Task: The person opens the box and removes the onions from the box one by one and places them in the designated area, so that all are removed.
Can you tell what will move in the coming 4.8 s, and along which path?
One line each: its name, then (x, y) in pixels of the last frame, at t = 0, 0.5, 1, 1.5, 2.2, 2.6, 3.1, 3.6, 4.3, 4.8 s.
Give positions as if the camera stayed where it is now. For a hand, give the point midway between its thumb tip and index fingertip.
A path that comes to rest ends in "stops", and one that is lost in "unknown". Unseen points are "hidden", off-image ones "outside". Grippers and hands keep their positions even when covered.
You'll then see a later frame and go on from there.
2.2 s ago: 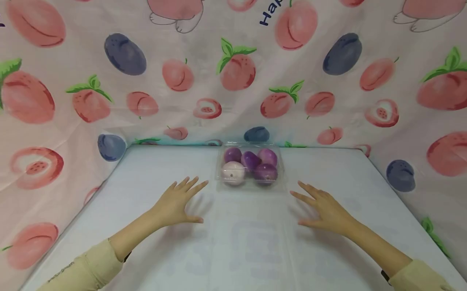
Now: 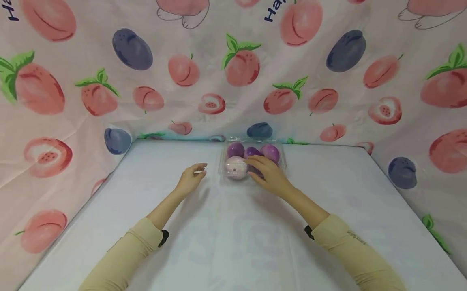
left hand: (208, 168) (211, 169) (217, 169) (223, 171) (223, 171) (222, 172) (221, 172) (218, 171) (215, 173) (230, 182)
right hand: (247, 167) (233, 163) (226, 161) (223, 167) (222, 170) (223, 172) (221, 173) (234, 172) (277, 169) (285, 173)

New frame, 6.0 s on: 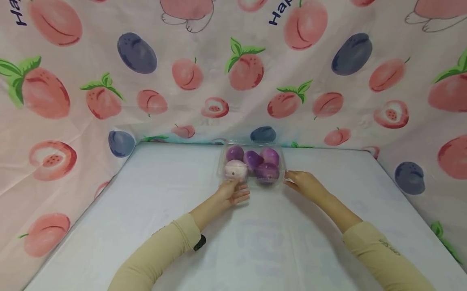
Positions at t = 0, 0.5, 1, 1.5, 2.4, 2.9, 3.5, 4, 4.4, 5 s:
left hand: (241, 179) (242, 181) (253, 181) (258, 181) (257, 183) (257, 182) (257, 183) (260, 186) (256, 188) (234, 169)
right hand: (285, 180) (287, 180) (287, 182) (288, 180) (288, 175) (289, 172) (291, 161) (291, 152) stops

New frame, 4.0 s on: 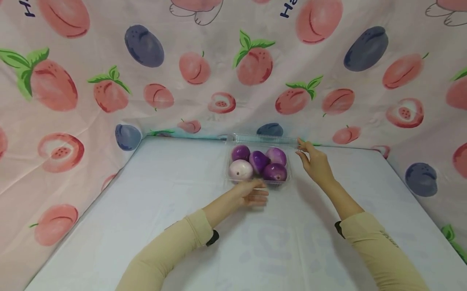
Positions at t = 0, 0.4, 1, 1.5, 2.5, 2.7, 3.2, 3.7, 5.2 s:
clear plastic clamshell box: (259, 161) (259, 160) (259, 161) (259, 161) (261, 159) (261, 159) (261, 163) (263, 170) (264, 185)
left hand: (265, 184) (262, 185) (240, 165) (238, 163) unknown
right hand: (299, 150) (299, 150) (300, 150) (300, 149) (300, 143) (301, 140) (301, 130) (299, 139) (290, 160)

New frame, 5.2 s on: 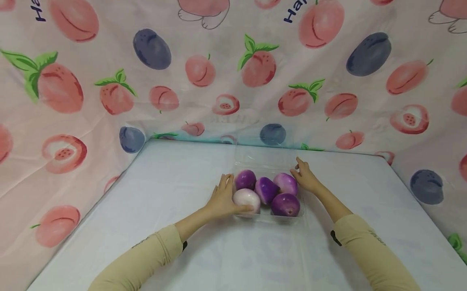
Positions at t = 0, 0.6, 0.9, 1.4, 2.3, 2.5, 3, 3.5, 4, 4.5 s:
dark purple and cream onion: (285, 205) (285, 205) (285, 205) (285, 205) (285, 205) (285, 205) (285, 203) (284, 202) (287, 198) (287, 191)
right hand: (293, 162) (296, 164) (296, 162) (294, 164) (293, 186) (292, 185) (287, 198) (284, 198) (288, 193) (292, 186)

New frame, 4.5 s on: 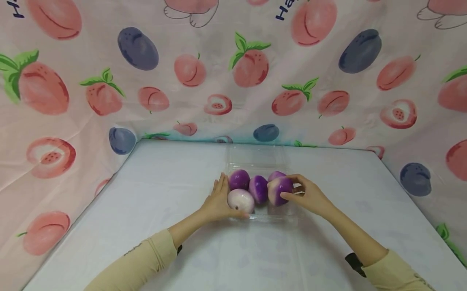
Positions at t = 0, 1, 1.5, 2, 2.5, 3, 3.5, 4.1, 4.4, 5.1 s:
dark purple and cream onion: (280, 191) (298, 179) (312, 173) (322, 174) (318, 172) (312, 172) (307, 174) stops
right hand: (285, 186) (302, 175) (315, 168) (323, 174) (320, 170) (316, 173) (308, 173) (305, 175) (305, 175) (307, 171)

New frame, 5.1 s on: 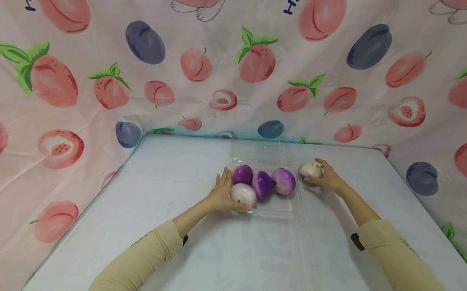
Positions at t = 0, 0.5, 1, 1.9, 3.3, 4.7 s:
lilac and purple onion: (283, 181) (283, 181) (283, 181) (283, 181) (286, 168) (312, 161)
right hand: (311, 169) (314, 164) (311, 161) (290, 171) (290, 168) (311, 162)

